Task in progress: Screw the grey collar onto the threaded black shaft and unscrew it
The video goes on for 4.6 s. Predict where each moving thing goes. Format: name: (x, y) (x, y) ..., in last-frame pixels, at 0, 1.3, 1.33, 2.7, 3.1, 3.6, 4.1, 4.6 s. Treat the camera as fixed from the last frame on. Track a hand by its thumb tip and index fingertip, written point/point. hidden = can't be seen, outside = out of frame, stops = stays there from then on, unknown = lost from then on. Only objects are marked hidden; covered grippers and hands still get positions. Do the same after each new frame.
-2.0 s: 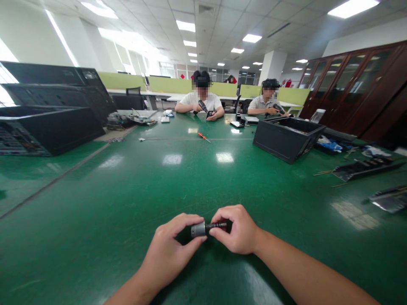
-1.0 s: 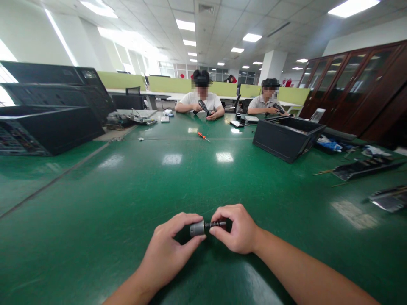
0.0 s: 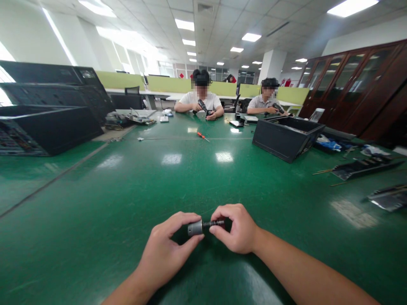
small coil spring: (216, 223) (217, 222) (217, 222) (219, 220) (220, 219) stops
right hand: (212, 230)/(214, 229) (213, 229)/(215, 228) (213, 229)/(215, 228) (215, 227)/(216, 226) (216, 227)/(217, 226) (216, 226)/(218, 225) stops

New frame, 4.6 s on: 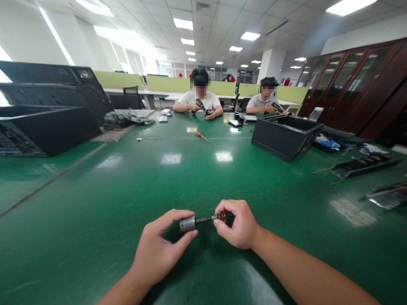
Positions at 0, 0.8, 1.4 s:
small coil spring: (221, 217) (222, 216) (232, 211)
right hand: (217, 224)/(219, 224) (218, 222)/(219, 223) (227, 214)/(229, 219)

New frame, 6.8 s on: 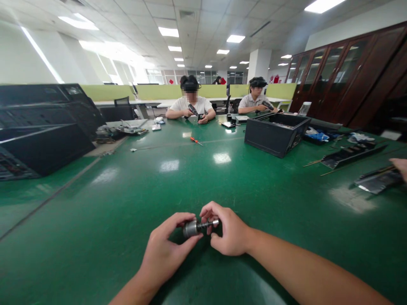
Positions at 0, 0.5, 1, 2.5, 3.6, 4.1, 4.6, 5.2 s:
right hand: (213, 239)/(201, 220) (208, 233)/(201, 225) (204, 228)/(203, 233) (206, 231)/(205, 231) stops

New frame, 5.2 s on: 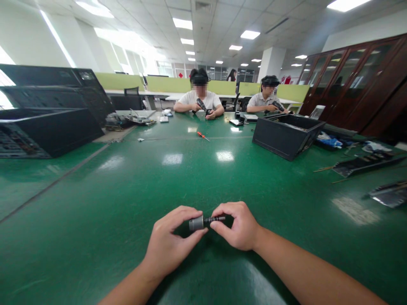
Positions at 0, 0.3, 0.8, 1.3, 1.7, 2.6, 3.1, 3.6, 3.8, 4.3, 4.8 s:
grey metal collar with black shaft: (202, 222) (201, 221) (200, 221) (199, 221) (199, 220) (197, 220) (196, 218) (194, 218) stops
small coil spring: (216, 219) (216, 218) (217, 217) (217, 216) (218, 216) (219, 215) (220, 214) stops
left hand: (204, 227)/(202, 217) (205, 226)/(203, 217) (203, 226)/(201, 216) (203, 224)/(201, 215) (201, 225)/(199, 215) (200, 224)/(198, 213) (198, 223)/(197, 213) (197, 222)/(196, 212) (196, 222)/(195, 212) (194, 221)/(193, 211) (194, 220)/(192, 210)
right hand: (212, 225)/(212, 225) (212, 224)/(212, 224) (213, 223)/(213, 223) (213, 222)/(213, 223) (214, 222)/(214, 222) (216, 221)/(216, 221) (216, 220)/(216, 221) stops

